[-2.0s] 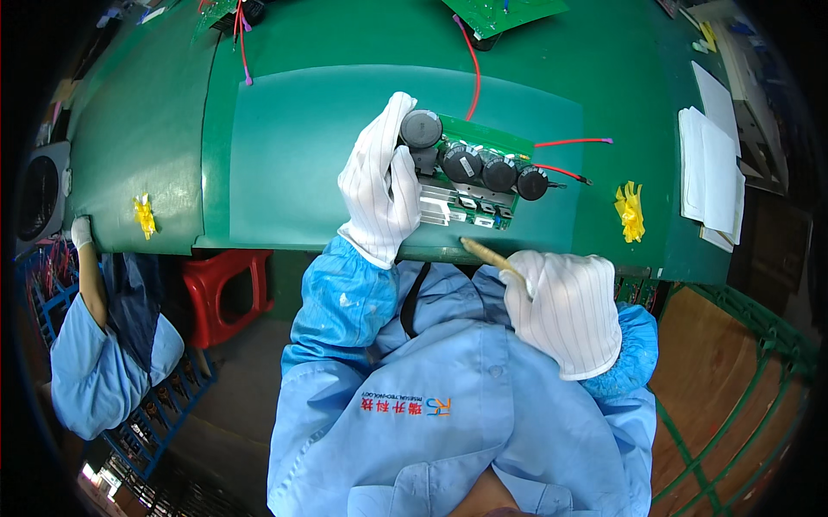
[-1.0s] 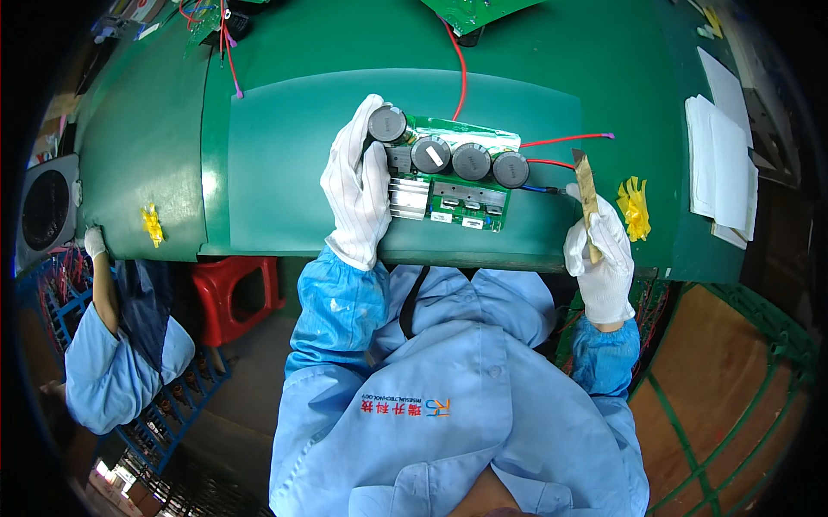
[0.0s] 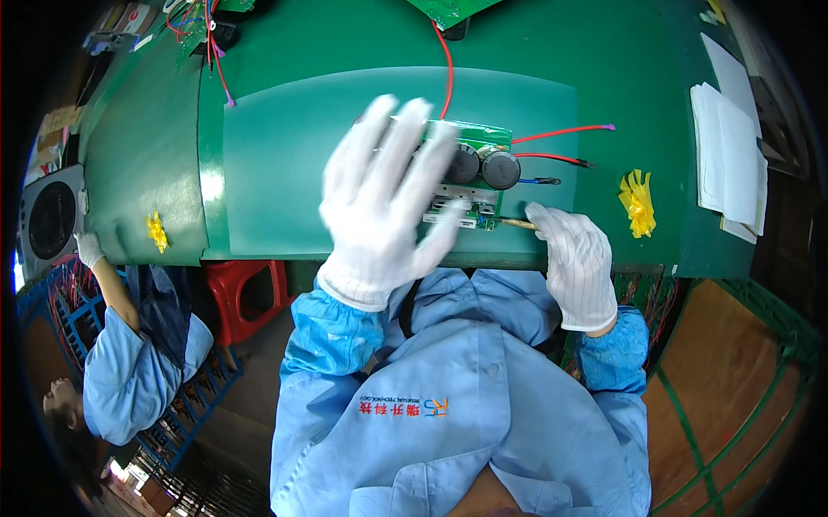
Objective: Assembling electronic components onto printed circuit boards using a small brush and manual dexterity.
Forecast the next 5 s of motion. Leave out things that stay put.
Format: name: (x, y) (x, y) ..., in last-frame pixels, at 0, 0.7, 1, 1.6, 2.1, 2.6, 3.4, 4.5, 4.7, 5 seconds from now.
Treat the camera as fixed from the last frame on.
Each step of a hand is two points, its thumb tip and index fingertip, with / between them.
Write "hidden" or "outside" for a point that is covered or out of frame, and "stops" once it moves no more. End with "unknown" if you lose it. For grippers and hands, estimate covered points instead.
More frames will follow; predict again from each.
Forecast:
small blade tool with tape-wrapped handle: (523, 224) (510, 212) (507, 215) (499, 218) stops
left hand: (442, 189)/(441, 122) (464, 164)/(468, 107) (464, 164)/(468, 108) (463, 166)/(462, 113) (464, 168)/(460, 116) stops
right hand: (545, 239)/(529, 206) (532, 226)/(520, 198) (532, 232)/(516, 200) (539, 240)/(510, 207) stops

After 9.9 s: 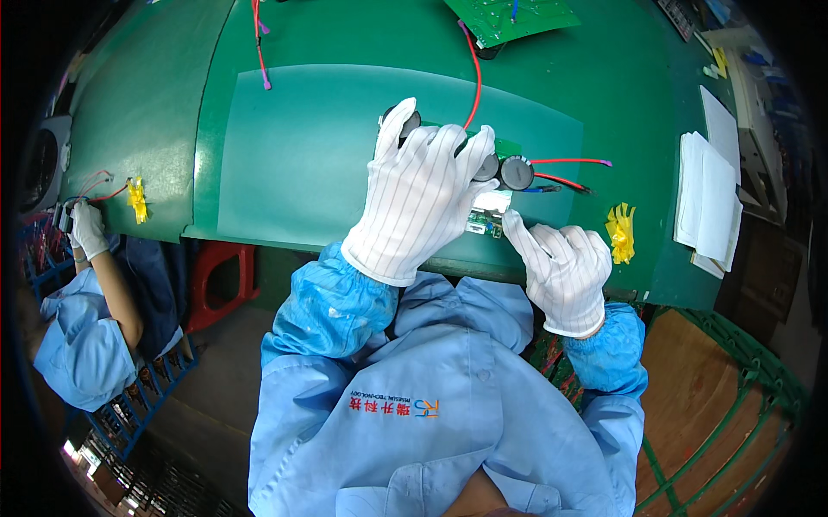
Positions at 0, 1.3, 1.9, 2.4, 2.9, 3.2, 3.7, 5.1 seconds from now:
green circuit board with four black capacitors: (467, 181) (446, 181) (454, 188) (472, 207) (496, 202) (516, 171) (512, 159) (597, 180)
small blade tool with tape-wrapped handle: (498, 221) (553, 221) (551, 220) (556, 218) (546, 212) (555, 218) (557, 220) hidden
left hand: (479, 182)/(491, 131) (330, 140)/(321, 105) (345, 142)/(364, 119) (406, 163)/(423, 142) (445, 120)/(460, 111) (485, 98)/(484, 82) (457, 66)/(452, 58) (386, 132)/(345, 71)
right hand: (535, 250)/(512, 216) (552, 227)/(566, 199) (551, 225)/(560, 198) (550, 220)/(561, 193) (540, 223)/(565, 193) (543, 225)/(573, 198) (543, 227)/(575, 197) (628, 228)/(609, 207)

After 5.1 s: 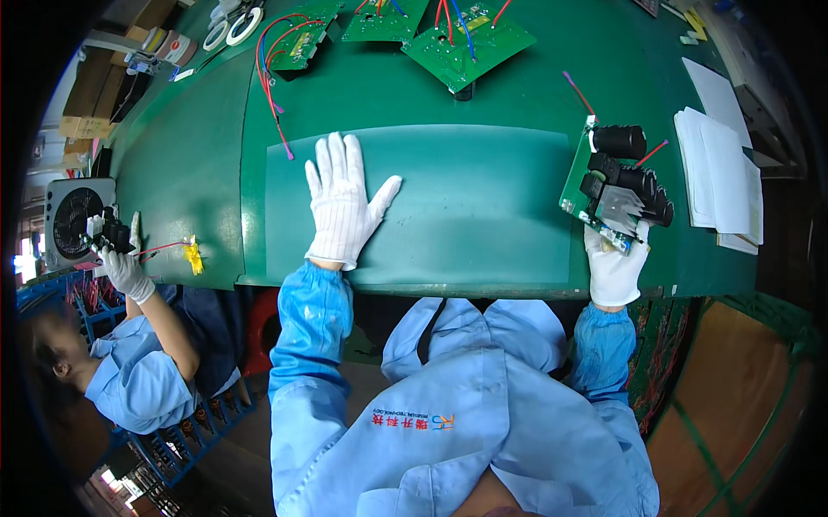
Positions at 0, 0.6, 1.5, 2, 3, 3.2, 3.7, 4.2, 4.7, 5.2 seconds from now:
green circuit board with four black capacitors: (608, 187) (587, 196) (547, 198) (537, 184) (534, 177) (535, 176) (535, 177) (503, 167) stops
small blade tool with tape-wrapped handle: hidden hidden (623, 212) (621, 221) (549, 227) (545, 226) (534, 243) (464, 290) (479, 305) (600, 219)
left hand: (402, 180)/(357, 133) (516, 317)/(537, 284) (484, 185)/(494, 167) (485, 184)/(495, 156) (486, 190)/(490, 160) (486, 189)/(491, 160) (481, 186)/(491, 159) (445, 173)/(457, 147) stops
right hand: (642, 227)/(620, 210) (640, 224)/(623, 206) (613, 208)/(599, 185) (608, 203)/(603, 189) (562, 249)/(564, 221) (559, 248)/(558, 221) (544, 256)/(546, 233) (489, 294)/(468, 249) (497, 306)/(476, 275) (589, 205)/(583, 182)

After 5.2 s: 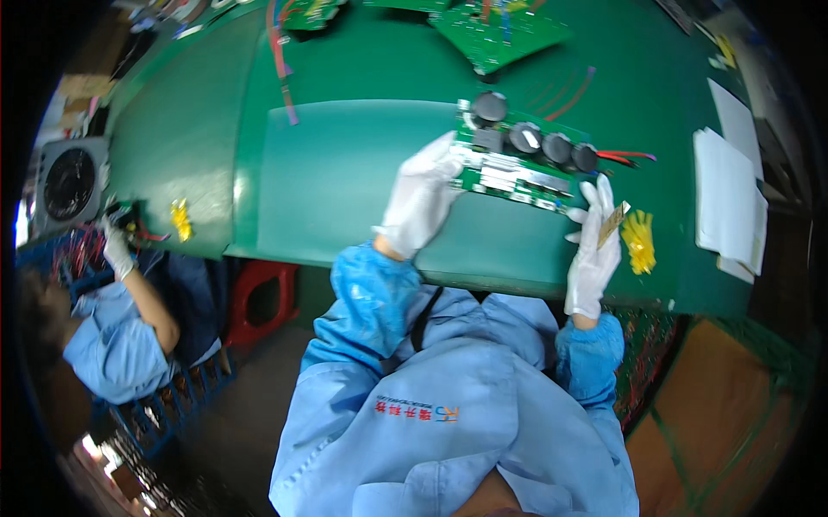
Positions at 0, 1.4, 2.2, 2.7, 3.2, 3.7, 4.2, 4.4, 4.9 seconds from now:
green circuit board with four black capacitors: (521, 158) (517, 162) (508, 171) (507, 171) (510, 169) (511, 166) (512, 169) stops
left hand: (457, 160)/(468, 135) (415, 159)/(423, 136) (439, 135)/(456, 110) (432, 139)/(449, 111) (432, 137)/(456, 113) (432, 134)/(453, 113) (428, 134)/(452, 113) (434, 134)/(458, 112) (433, 134)/(459, 112)
right hand: (602, 209)/(597, 184) (581, 208)/(583, 184) (594, 215)/(576, 192) stops

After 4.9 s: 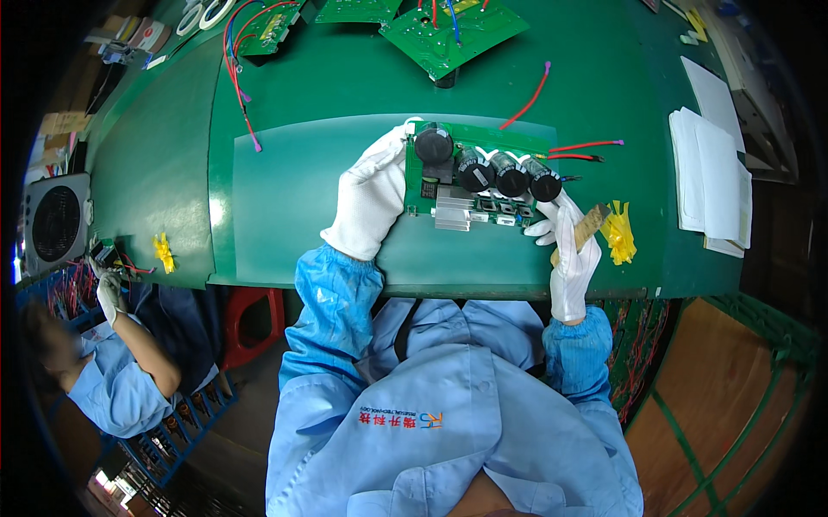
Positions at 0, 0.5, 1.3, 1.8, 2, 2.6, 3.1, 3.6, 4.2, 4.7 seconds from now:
small blade tool with tape-wrapped handle: (585, 231) (585, 228) (529, 159) (501, 164) (499, 166) (583, 150) (591, 201) (571, 199) (580, 197) (580, 199)
left hand: (391, 149)/(417, 121) (393, 150)/(417, 124) (399, 152)/(421, 131) (397, 159)/(418, 140) (394, 159)/(417, 140) (404, 165)/(416, 145) (391, 165)/(410, 136) (401, 157)/(422, 128) (388, 141)/(431, 128) (387, 139)/(432, 129)
right hand: (566, 214)/(550, 192) (563, 212)/(553, 193) (527, 169)/(533, 148) (528, 171)/(519, 153) (527, 173)/(520, 158) (574, 158)/(582, 145) (569, 183)/(551, 184) (551, 186)/(539, 187) (556, 190)/(545, 189) (556, 188)/(545, 192)

